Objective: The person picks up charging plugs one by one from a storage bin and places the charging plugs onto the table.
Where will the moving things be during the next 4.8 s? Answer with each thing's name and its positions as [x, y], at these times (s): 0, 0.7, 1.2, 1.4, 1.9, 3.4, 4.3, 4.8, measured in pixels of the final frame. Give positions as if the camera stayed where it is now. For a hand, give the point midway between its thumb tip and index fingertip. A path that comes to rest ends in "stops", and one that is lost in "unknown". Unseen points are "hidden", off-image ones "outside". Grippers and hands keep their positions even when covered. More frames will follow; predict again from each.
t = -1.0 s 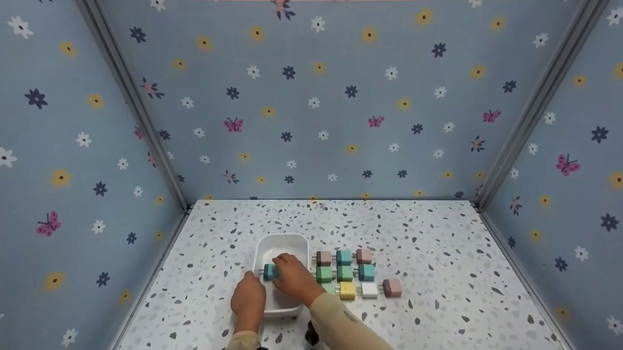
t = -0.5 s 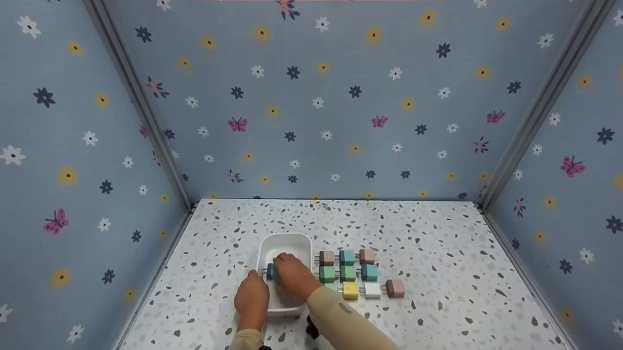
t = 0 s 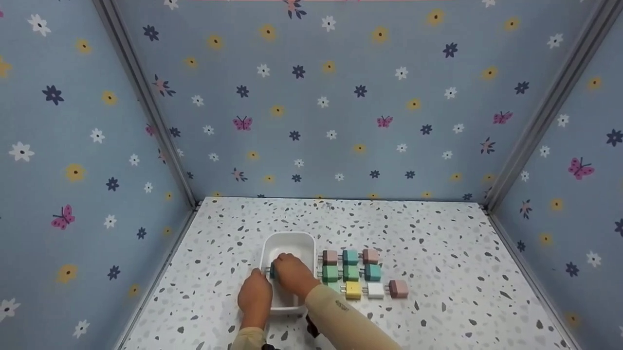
teal charging plug: [275, 271] [274, 272] [277, 263] [281, 259] [293, 255] [323, 254] [345, 254] [355, 254]
right hand: [271, 262] [272, 264] [275, 255] [278, 252] [289, 248] [320, 248] [342, 249] [352, 252]

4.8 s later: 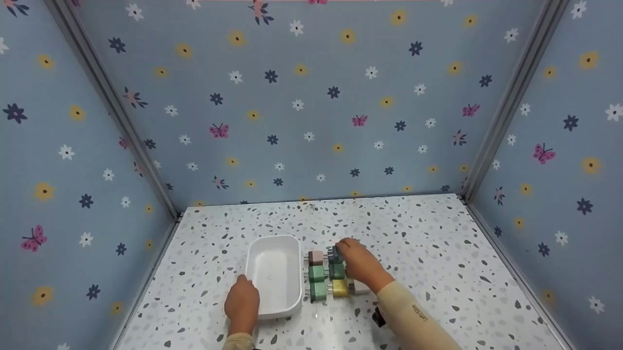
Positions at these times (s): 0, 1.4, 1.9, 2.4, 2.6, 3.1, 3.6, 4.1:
teal charging plug: [339, 253] [365, 255] [371, 256] [375, 262] stops
right hand: [336, 251] [359, 253] [366, 256] [372, 262] [372, 263] [371, 265] stops

